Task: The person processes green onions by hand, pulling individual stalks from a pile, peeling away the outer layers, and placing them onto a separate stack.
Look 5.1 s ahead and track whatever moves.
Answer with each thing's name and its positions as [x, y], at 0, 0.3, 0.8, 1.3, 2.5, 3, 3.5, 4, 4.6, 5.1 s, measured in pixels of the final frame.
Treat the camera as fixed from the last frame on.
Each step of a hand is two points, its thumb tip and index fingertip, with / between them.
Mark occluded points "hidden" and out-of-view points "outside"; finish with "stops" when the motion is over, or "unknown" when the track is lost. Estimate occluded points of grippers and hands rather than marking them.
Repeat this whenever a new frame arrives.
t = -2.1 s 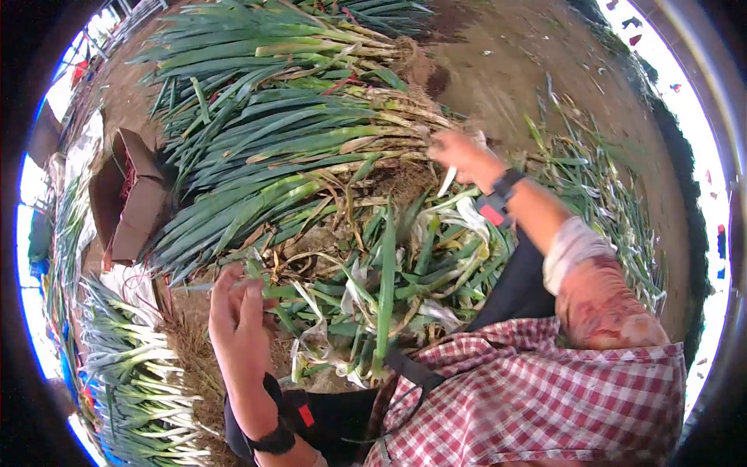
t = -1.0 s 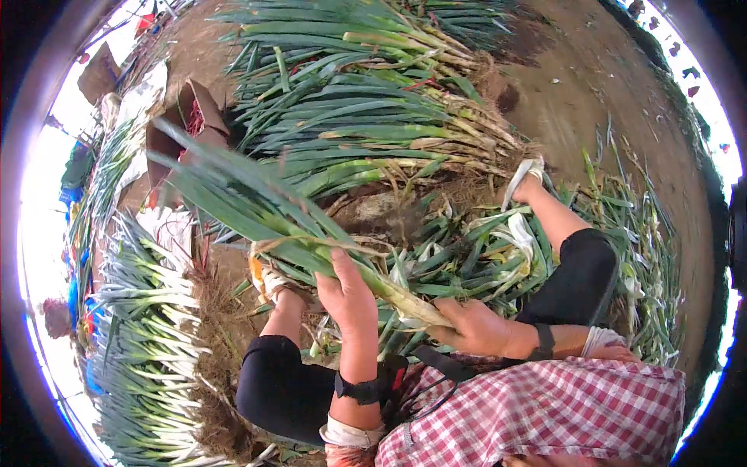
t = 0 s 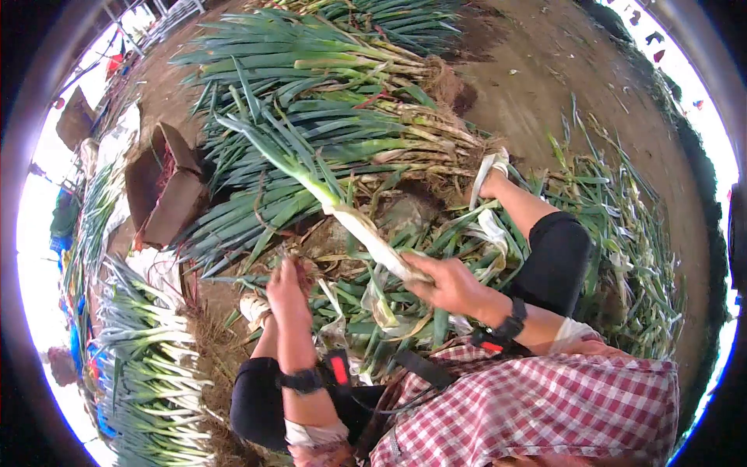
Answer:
thick green onion: [327, 198] [287, 265] [220, 285] [222, 323] [197, 320] [175, 305] [148, 336] hidden hidden hidden
heap of onion peelings and leaves: [420, 263] [420, 263] [420, 263] [420, 263] [420, 263] [420, 263] [420, 263] [420, 263] [425, 276] [436, 252]
left hand: [289, 259]/[298, 261] [213, 224]/[238, 222] [142, 284]/[180, 260] [124, 346]/[148, 315] [116, 345]/[135, 321] [205, 289]/[211, 287] [185, 325]/[185, 325] [141, 330]/[145, 313] [358, 307]/[367, 316] [426, 301]/[427, 308]
right hand: [410, 285]/[406, 256] [421, 325]/[408, 294] [288, 292]/[294, 305] [424, 212]/[417, 221] [438, 256]/[441, 247] [339, 327]/[336, 313] [332, 346]/[320, 332] [391, 323]/[390, 309] [579, 233]/[582, 225] [445, 281]/[434, 254]

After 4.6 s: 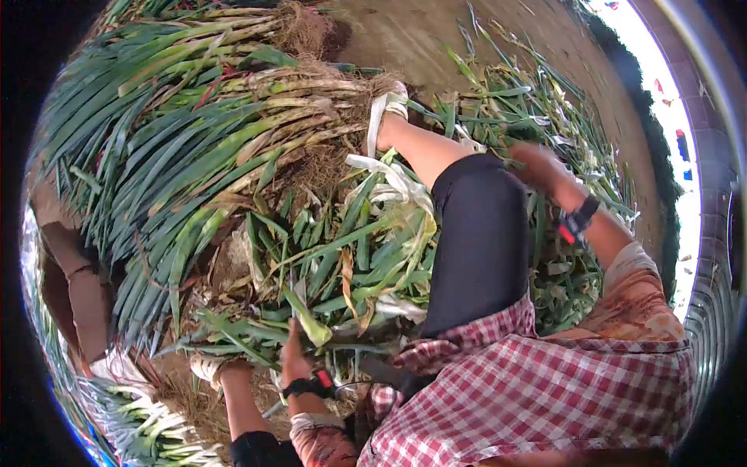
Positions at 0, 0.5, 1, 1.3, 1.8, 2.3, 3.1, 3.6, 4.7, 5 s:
heap of onion peelings and leaves: [344, 263] [346, 235] [399, 191] [385, 213] [407, 240] [407, 240] [407, 240] hidden hidden hidden
left hand: [293, 324]/[307, 327] [360, 284]/[364, 290] [475, 195]/[468, 188] [330, 266]/[319, 263] [352, 329]/[337, 303] unknown
right hand: [502, 149]/[502, 140] [369, 257]/[344, 232] [363, 125]/[362, 136] [367, 147]/[373, 141] [477, 223]/[474, 216] [495, 255]/[493, 244] [528, 239]/[530, 238] [532, 181]/[533, 185] [517, 248]/[512, 244] [493, 255]/[494, 255]

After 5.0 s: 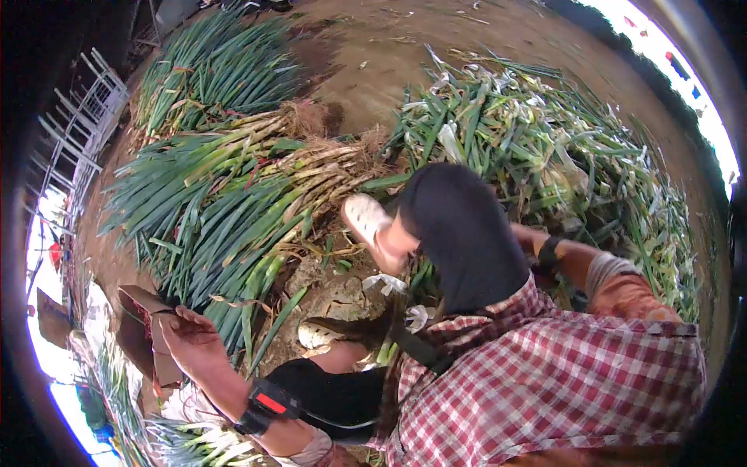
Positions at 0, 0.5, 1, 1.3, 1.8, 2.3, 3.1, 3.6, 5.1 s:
bunch of loose green onions: hidden [254, 209] [254, 209] [254, 209] [262, 201] [275, 210] [267, 251] stops
green onion bundle with red tie: [257, 175] [257, 175] [257, 175] [257, 175] [257, 175] [257, 175] [240, 169] [234, 143] [203, 111]
left hand: [165, 321]/[172, 311] [196, 306]/[207, 298] [164, 301]/[170, 294] [179, 307]/[182, 302] [200, 245]/[207, 248] [201, 243]/[206, 241] [202, 227]/[212, 231] [200, 211]/[210, 213] [199, 227]/[209, 224]
right hand: [501, 245]/[502, 245] [437, 264]/[440, 263] [403, 243]/[407, 241] [391, 221]/[393, 220] [293, 182]/[281, 168] [301, 200]/[296, 195] [262, 184]/[256, 179] [291, 245]/[290, 241] [188, 59]/[191, 53]

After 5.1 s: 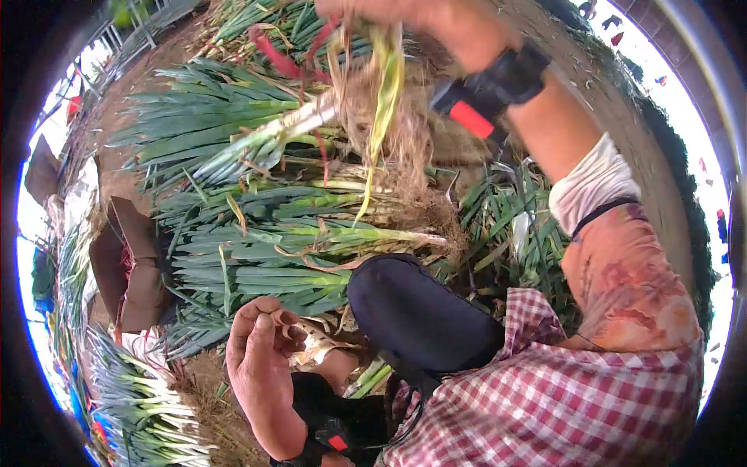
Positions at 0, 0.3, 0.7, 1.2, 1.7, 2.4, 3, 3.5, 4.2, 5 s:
green onion bundle with red tie: [313, 99] [299, 103] [320, 184] [351, 173] [339, 173] [320, 186] stops
slender green onion: hidden hidden hidden hidden [333, 206] [273, 267] [288, 264] [254, 264] [254, 265] [234, 253]
left hand: [258, 314]/[270, 303] [238, 332]/[245, 319] [233, 341]/[239, 331] [262, 310]/[266, 303] [285, 248]/[293, 247] [145, 240]/[170, 227] [227, 238]/[251, 202] [169, 271]/[187, 236] [177, 261]/[189, 244] [186, 261]/[194, 253]
right hand: outside [248, 16]/[265, 0] [384, 210]/[393, 206] [404, 237]/[398, 219] [417, 193]/[415, 188] [456, 226]/[456, 224] [314, 272]/[308, 265] [431, 194]/[430, 196] [350, 252]/[324, 238] [415, 234]/[408, 187]

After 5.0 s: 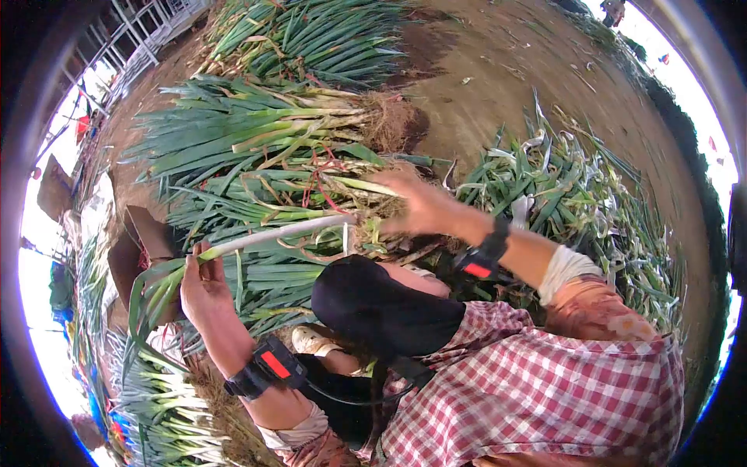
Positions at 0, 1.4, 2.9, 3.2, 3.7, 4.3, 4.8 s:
green onion with drooping leaves: hidden hidden [300, 201] [284, 238] [218, 267] [238, 253] [238, 241]
left hand: [186, 256]/[194, 249] [44, 315]/[42, 303] [251, 270]/[259, 267] [251, 228]/[255, 224] [167, 284]/[172, 271] [213, 246]/[214, 233] [198, 245]/[206, 237]
right hand: [386, 222]/[376, 179] [467, 279]/[475, 275] [339, 212]/[349, 209] [355, 250]/[351, 235] [434, 199]/[439, 199] [263, 242]/[270, 248] [445, 138]/[450, 129]

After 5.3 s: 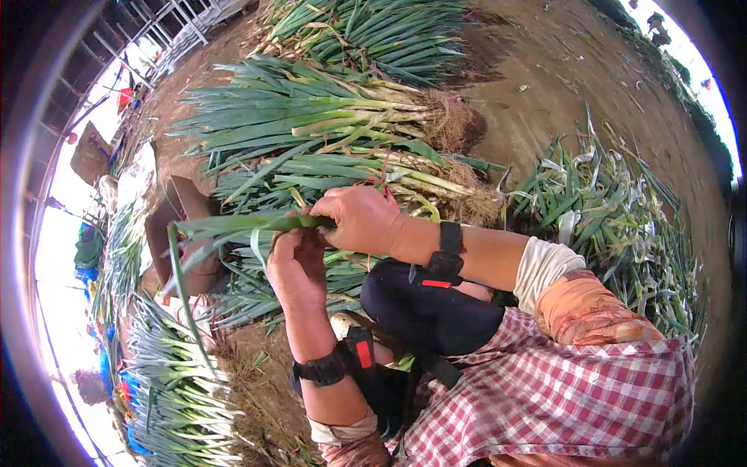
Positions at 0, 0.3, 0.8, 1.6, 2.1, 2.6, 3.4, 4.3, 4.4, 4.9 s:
green onion with drooping leaves: [301, 222] [302, 213] [317, 216] [306, 219] [305, 223] [285, 226] [324, 216] hidden hidden hidden
left hand: [290, 228]/[294, 216] [293, 215]/[295, 209] [303, 212]/[303, 212] [268, 218]/[269, 214] [285, 218]/[281, 219] [255, 225]/[251, 224] [382, 230]/[365, 218] [128, 293]/[147, 265] [209, 326]/[226, 296] [272, 283]/[277, 274]
right hand: [322, 232]/[313, 216] [322, 227]/[323, 217] [333, 218]/[338, 218] [483, 157]/[489, 149] [338, 232]/[341, 224] [490, 217]/[484, 207] [421, 260]/[409, 244] [480, 266]/[486, 266] [466, 264]/[472, 262] [420, 232]/[417, 212]

